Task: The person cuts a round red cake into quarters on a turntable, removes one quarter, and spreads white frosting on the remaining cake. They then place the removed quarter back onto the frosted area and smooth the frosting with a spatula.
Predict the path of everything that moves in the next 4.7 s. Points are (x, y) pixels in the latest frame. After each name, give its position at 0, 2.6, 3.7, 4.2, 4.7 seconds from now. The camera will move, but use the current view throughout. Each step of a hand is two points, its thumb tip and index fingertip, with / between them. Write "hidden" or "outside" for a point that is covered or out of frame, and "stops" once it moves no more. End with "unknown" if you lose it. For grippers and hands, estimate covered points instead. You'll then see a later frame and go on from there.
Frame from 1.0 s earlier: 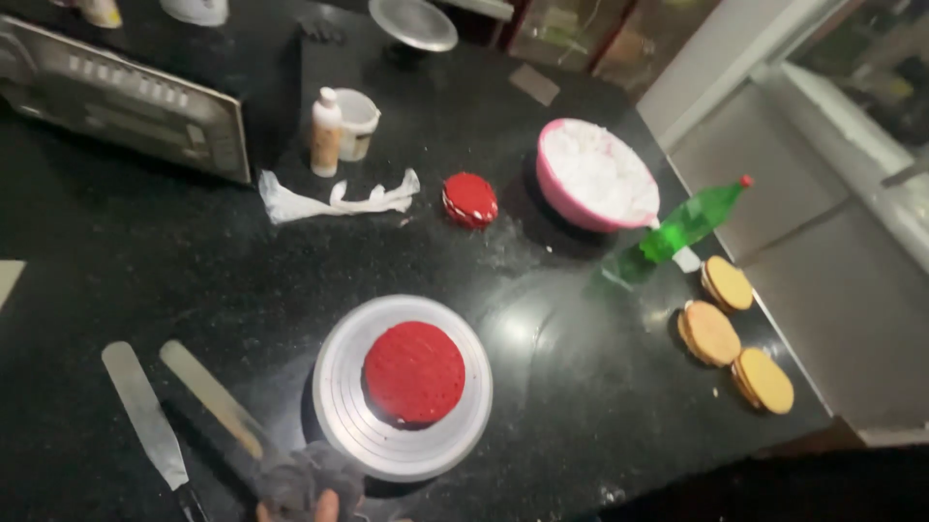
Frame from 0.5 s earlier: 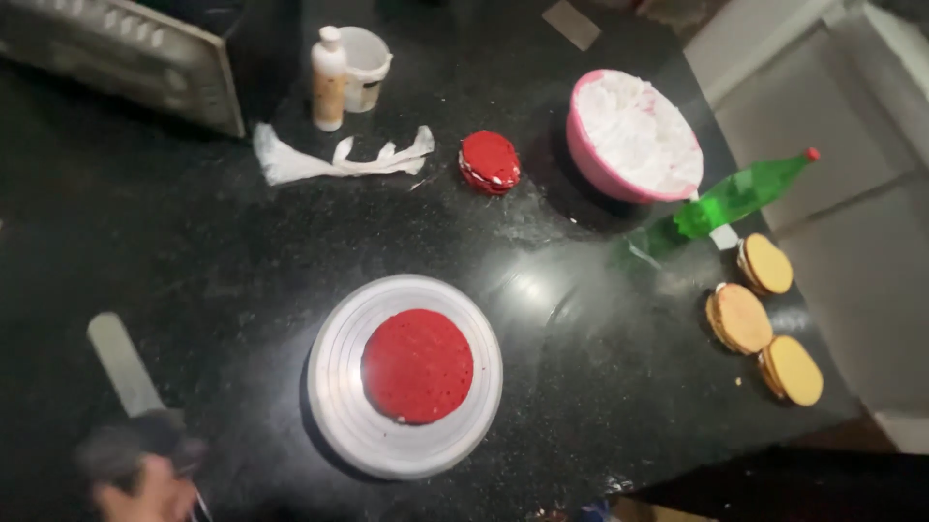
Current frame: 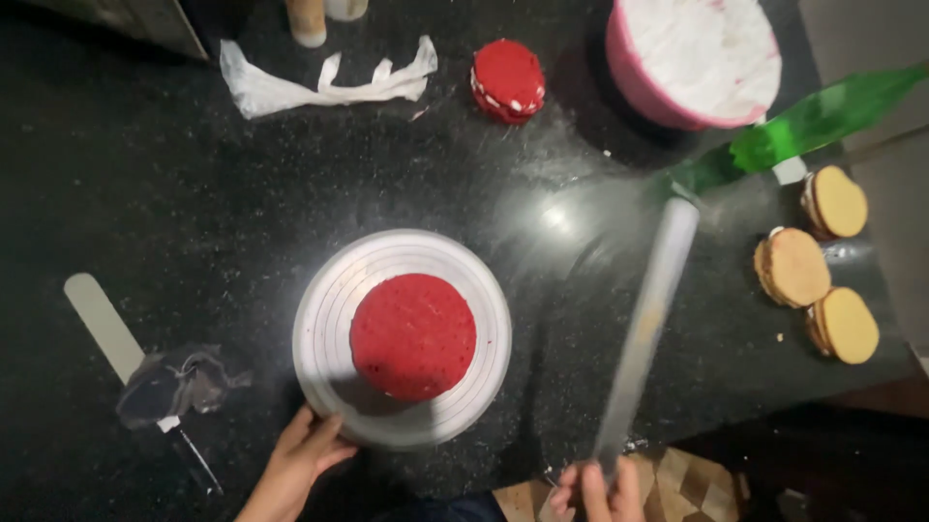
long serrated knife: (633, 370) hidden (398, 402) (434, 453) hidden
round silver cake turntable: (402, 338) (354, 360) (347, 391) (347, 391) (370, 400)
large round red cake: (412, 336) (343, 442) (243, 449) (232, 455) (328, 489)
left hand: (333, 421)/(337, 400) (329, 387)/(302, 342) (313, 384)/(312, 345) (314, 384)/(310, 346) (294, 373)/(316, 336)

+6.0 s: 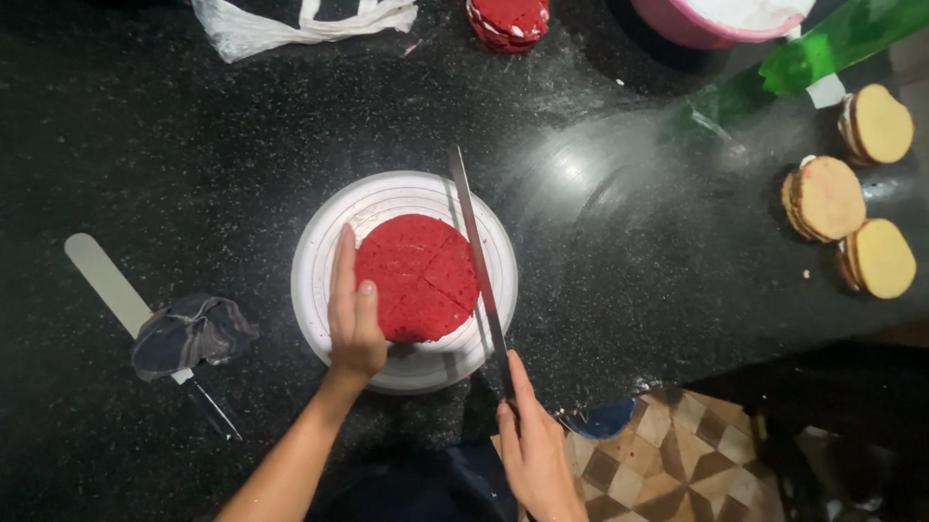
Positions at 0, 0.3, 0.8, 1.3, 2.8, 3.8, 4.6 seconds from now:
long serrated knife: (491, 304) (479, 294) (523, 296) (546, 317) (515, 273) (501, 264) (511, 262)
round silver cake turntable: (404, 281) (404, 281) (404, 281) (404, 281) (373, 258) (397, 254) (382, 258)
large round red cake: (415, 278) (412, 273) (417, 282) (383, 289) (381, 254) (398, 248) (390, 255)
left hand: (364, 282)/(351, 230) (366, 277)/(353, 232) (362, 273)/(355, 234) (296, 217)/(346, 206) (264, 290)/(280, 255) (297, 203)/(288, 178) (325, 336)/(293, 297)
right hand: (503, 407)/(515, 347) (496, 396)/(508, 338) (515, 390)/(535, 339) (530, 412)/(550, 371) (504, 345)/(525, 304) (505, 360)/(521, 314) (500, 354)/(523, 306)

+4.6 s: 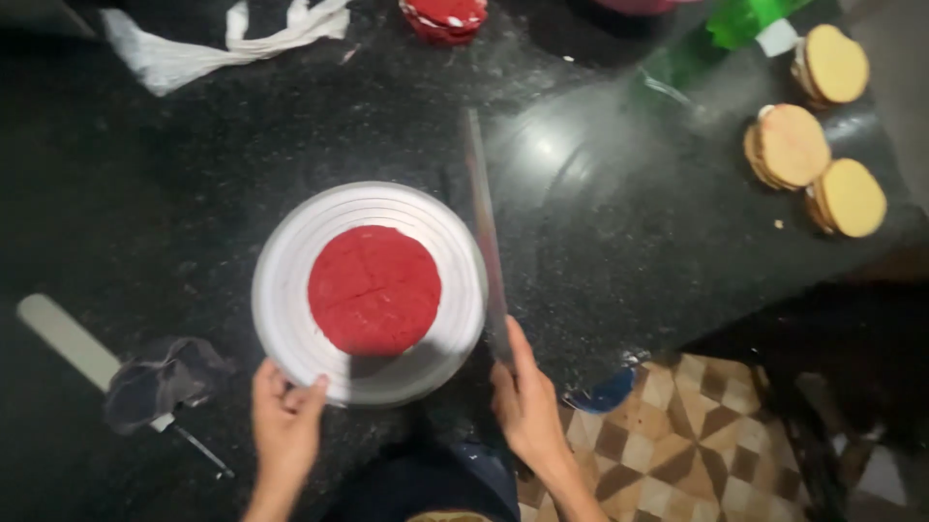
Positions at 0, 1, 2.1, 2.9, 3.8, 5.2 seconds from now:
long serrated knife: (492, 276) (446, 309) (442, 296) (436, 301) (445, 307) (525, 288)
round silver cake turntable: (369, 293) (352, 297) (348, 305) (344, 306) (326, 323) (330, 325)
large round red cake: (374, 290) (352, 296) (344, 305) (337, 307) (313, 325) (317, 326)
thin red cake trimmings: hidden hidden (433, 262) (431, 268) (458, 282) (552, 230)
left hand: (325, 386)/(285, 353) (326, 389)/(309, 369) (310, 400)/(305, 378) (302, 400)/(300, 386) (256, 405)/(257, 395) (254, 400)/(253, 389)
right hand: (500, 371)/(513, 317) (477, 400)/(479, 337) (466, 389)/(468, 326) (463, 389)/(462, 325) (471, 401)/(467, 336) (539, 374)/(552, 320)

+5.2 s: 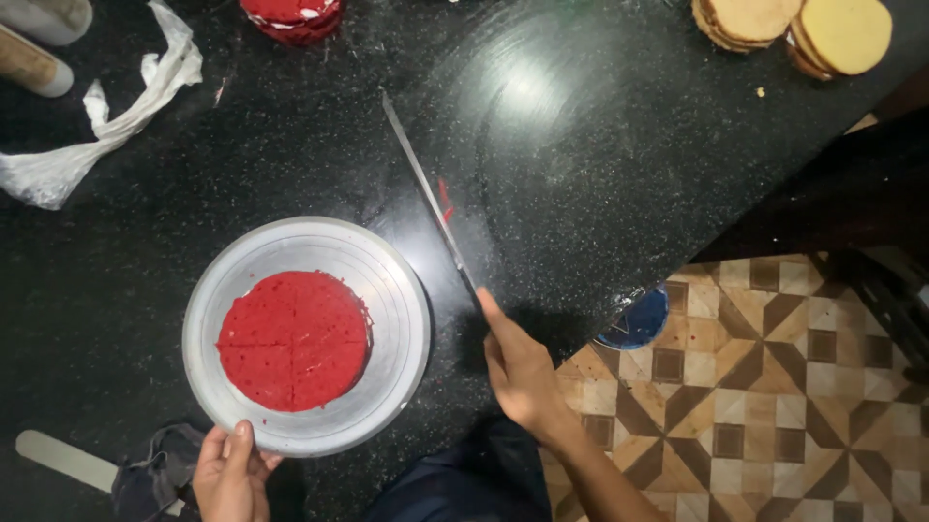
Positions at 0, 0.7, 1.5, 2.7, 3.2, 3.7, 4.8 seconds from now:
long serrated knife: (459, 261) (472, 270) (486, 279) (355, 329) (355, 331) (351, 335) (361, 327)
round silver cake turntable: (306, 336) (336, 322) (294, 335) (307, 358) stops
large round red cake: (293, 341) (335, 322) (296, 337) (296, 359) stops
thin red cake trimmings: (444, 200) (434, 228) stops
left hand: (243, 426)/(242, 415) (263, 411)/(243, 394) (270, 427)/(223, 407) (309, 434)/(234, 402) (316, 432)/(237, 403) (319, 432)/(235, 406) (351, 410)/(281, 360)

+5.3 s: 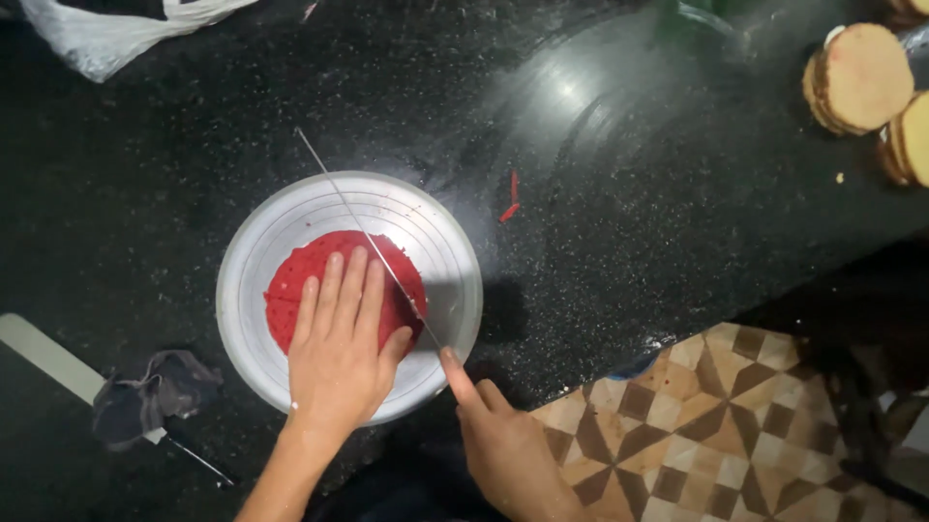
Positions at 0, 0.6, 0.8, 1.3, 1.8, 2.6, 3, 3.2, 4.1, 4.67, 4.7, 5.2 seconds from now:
long serrated knife: (408, 297) (416, 290) (416, 291) (413, 299) (399, 305) (418, 334) (415, 337) (440, 366) (461, 382) (595, 280) (602, 277) (478, 319)
round silver cake turntable: (350, 297) (350, 297) (350, 297) (350, 297) (350, 297) (350, 297) (350, 297) (350, 297) (350, 297) (350, 297) (391, 305) (392, 321)
large round red cake: (345, 299) (345, 299) (345, 299) (345, 299) (345, 299) (345, 299) (345, 299) (345, 299) (345, 299) (345, 299) (393, 311) (406, 332)
red cake slice with white filling: hidden hidden hidden hidden hidden hidden hidden hidden (419, 258) (457, 234) (458, 237) (349, 240)
left hand: (407, 333)/(373, 263) (413, 329)/(383, 258) (411, 329)/(382, 255) (407, 331)/(378, 258) (401, 341)/(370, 271) (401, 340)/(370, 270) (404, 338)/(370, 271) (405, 331)/(371, 265) (417, 315)/(371, 258) (262, 373)/(239, 349) (279, 382)/(259, 364) (327, 420)/(308, 389)
right hand: (464, 417)/(451, 353) (472, 415)/(458, 349) (464, 411)/(455, 349) (460, 421)/(452, 358) (463, 428)/(444, 358) (483, 458)/(461, 389) (486, 462)/(462, 394) (506, 469)/(480, 405) (532, 472)/(509, 420) (611, 435)/(604, 398) (615, 432)/(605, 397) (541, 468)/(538, 390)

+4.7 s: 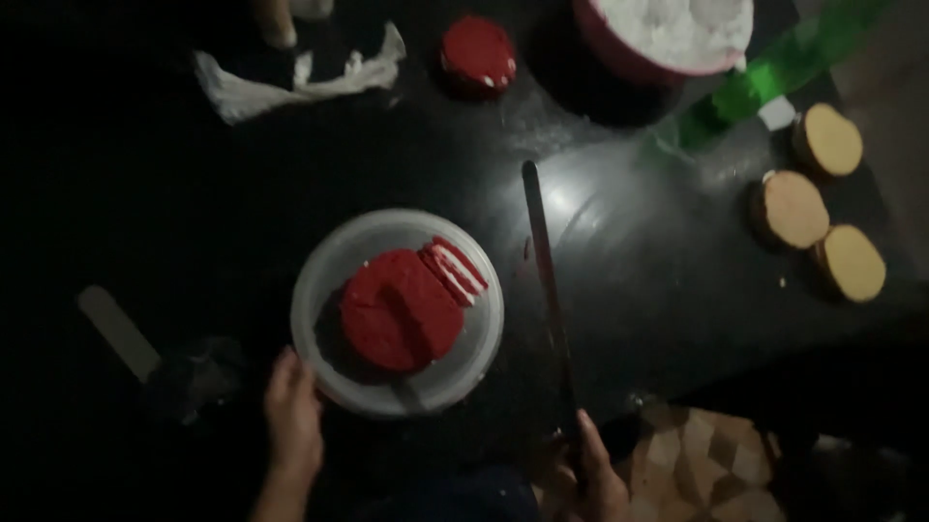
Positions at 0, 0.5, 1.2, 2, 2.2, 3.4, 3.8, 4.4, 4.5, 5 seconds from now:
long serrated knife: (559, 326) (464, 314) (423, 342) (417, 351) (417, 352) (413, 350) (410, 347) (422, 351) (435, 361) (404, 330)
round silver cake turntable: (398, 312) (391, 323) (343, 319) (329, 310) stops
large round red cake: (402, 310) (402, 328) (355, 319) (344, 309) stops
red cake slice with white filling: (454, 271) (375, 260) (322, 266) (290, 260) stops
left hand: (303, 355)/(283, 348) (334, 391)/(317, 376) (328, 377)/(312, 331) (345, 371)/(335, 320) (345, 369)/(335, 320) (377, 355)/(341, 319) (383, 356)/(342, 320) (383, 346)/(343, 311) stops
right hand: (563, 459)/(556, 427) (498, 431)/(501, 368) (484, 443)/(468, 382) (482, 444)/(462, 388) (482, 442)/(461, 388) (482, 437)/(461, 384) (477, 435)/(457, 383) (487, 443)/(468, 388) (501, 453)/(482, 398) (475, 415)/(450, 365)

